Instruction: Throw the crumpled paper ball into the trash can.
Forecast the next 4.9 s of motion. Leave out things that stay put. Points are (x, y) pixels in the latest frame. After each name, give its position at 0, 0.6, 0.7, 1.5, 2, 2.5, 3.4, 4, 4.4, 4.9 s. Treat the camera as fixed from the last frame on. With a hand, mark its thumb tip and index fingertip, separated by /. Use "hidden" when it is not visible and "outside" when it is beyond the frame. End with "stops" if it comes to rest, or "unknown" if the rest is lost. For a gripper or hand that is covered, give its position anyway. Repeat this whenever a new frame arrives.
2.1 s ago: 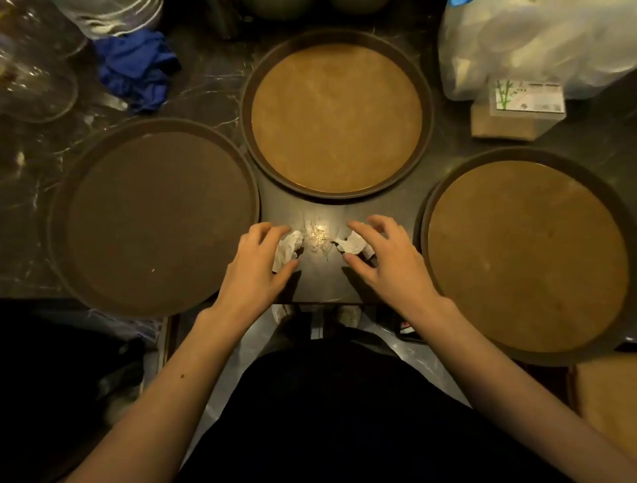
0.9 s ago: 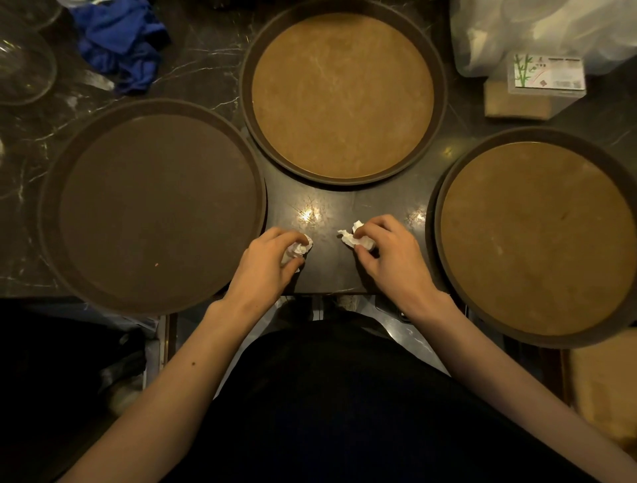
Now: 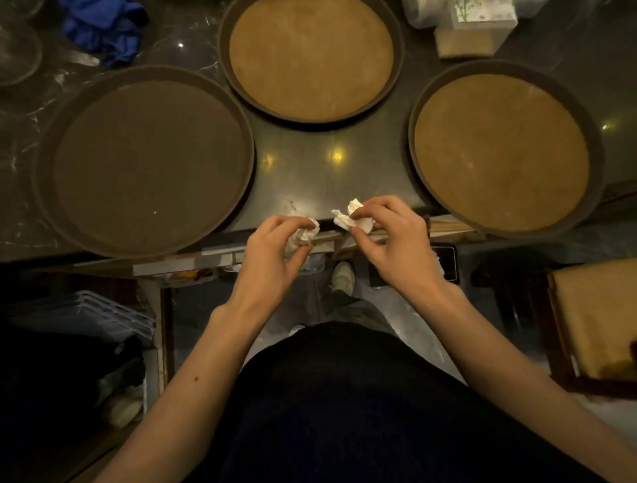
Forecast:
crumpled white paper ball: (303, 234) (348, 327) (390, 341) (601, 431) (525, 350) (488, 302) (430, 272) (422, 270) (425, 276) (425, 276)
crumpled white paper ball: (354, 218) (413, 336) (452, 354) (632, 442) (557, 359) (503, 306) (443, 270) (439, 273) (444, 275) (473, 282)
left hand: (308, 251)/(312, 229) (358, 338)/(370, 314) (392, 351)/(404, 327) (589, 434)/(596, 413) (524, 357)/(525, 339) (486, 306)/(482, 293) (425, 275)/(421, 266) (419, 273)/(414, 264) (424, 275)/(417, 265) (458, 281)/(450, 275)
right hand: (353, 233)/(352, 222) (417, 353)/(421, 338) (450, 369)/(454, 354) (630, 454)/(631, 442) (555, 364)/(558, 356) (504, 311)/(503, 304) (444, 274)/(444, 265) (438, 277)/(439, 269) (446, 280)/(443, 273) (478, 292)/(476, 282)

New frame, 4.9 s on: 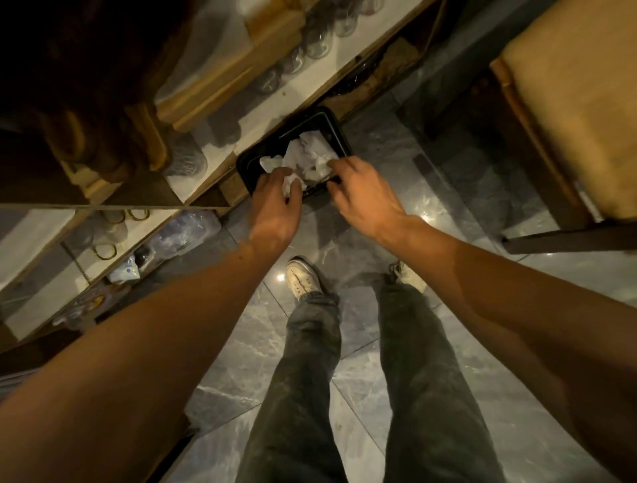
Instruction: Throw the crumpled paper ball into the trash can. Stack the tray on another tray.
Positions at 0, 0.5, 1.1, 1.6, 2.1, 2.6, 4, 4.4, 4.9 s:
left hand: (293, 179)/(289, 171) (266, 267)/(257, 232) unknown
right hand: (332, 181)/(331, 161) (330, 269)/(322, 215) unknown

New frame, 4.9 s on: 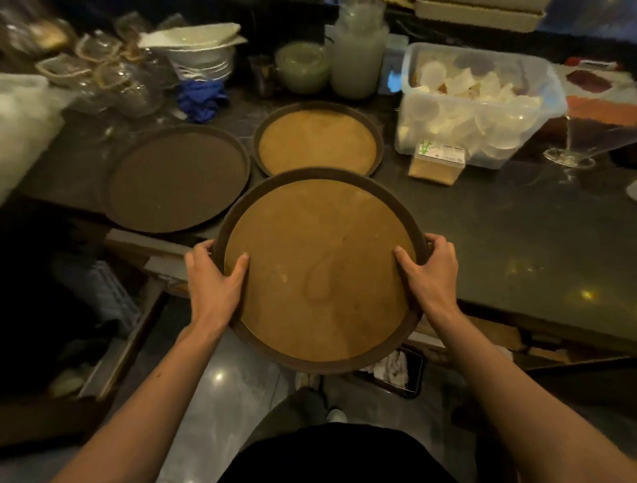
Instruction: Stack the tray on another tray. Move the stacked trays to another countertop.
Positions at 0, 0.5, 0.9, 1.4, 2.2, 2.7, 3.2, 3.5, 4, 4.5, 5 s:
round tray with tan liner: (320, 269) (178, 288) (126, 265) (165, 215) (181, 184) (184, 189) (186, 191) (184, 190) (175, 183) (172, 179) (172, 179)
left hand: (241, 254)/(209, 242) (74, 300)/(34, 299) (29, 267)/outside (87, 203)/(60, 200) (122, 169)/(98, 161) (126, 176)/(105, 167) (128, 175)/(107, 167) (128, 172)/(109, 163) (131, 170)/(121, 151) (189, 138)/(190, 124) (266, 119)/(257, 103)
right hand: (391, 245)/(414, 235) (241, 240)/(266, 221) (186, 222)/(215, 207) (221, 181)/(245, 175) (232, 159)/(252, 155) (232, 166)/(251, 159) (232, 168)/(254, 161) (233, 170)/(256, 165) (235, 170)/(255, 165) (264, 156)/(278, 148) (346, 141)/(366, 134)

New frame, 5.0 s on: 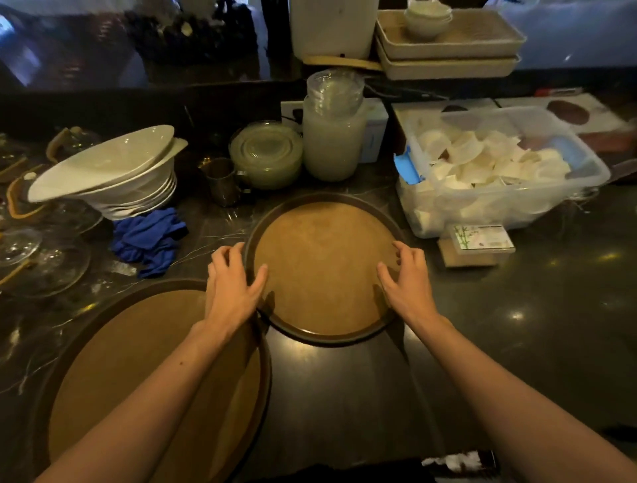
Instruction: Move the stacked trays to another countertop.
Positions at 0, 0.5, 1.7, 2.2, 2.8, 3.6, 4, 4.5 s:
round tray with tan liner: (325, 268) (329, 267) (302, 283) (202, 331) (174, 387) (164, 401) stops
left hand: (266, 265)/(242, 241) (273, 256)/(238, 239) (232, 274)/(188, 259) (111, 338)/(59, 325) (86, 406)/(40, 402) (73, 434)/(26, 433) (72, 434)/(25, 431) (62, 420)/(38, 427)
right hand: (379, 262)/(394, 242) (391, 256)/(409, 237) (383, 259)/(402, 244) (289, 294)/(316, 270) (249, 330)/(275, 303) (236, 342)/(260, 314) (241, 338)/(258, 317) (244, 335)/(260, 344)

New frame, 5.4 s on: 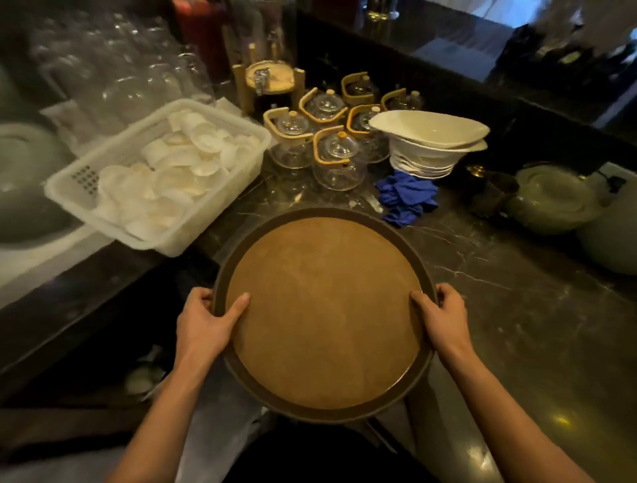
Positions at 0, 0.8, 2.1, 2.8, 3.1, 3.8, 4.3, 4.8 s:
round tray with tan liner: (323, 313) outside hidden outside outside outside outside outside
right hand: (411, 286)/(418, 287) outside unknown

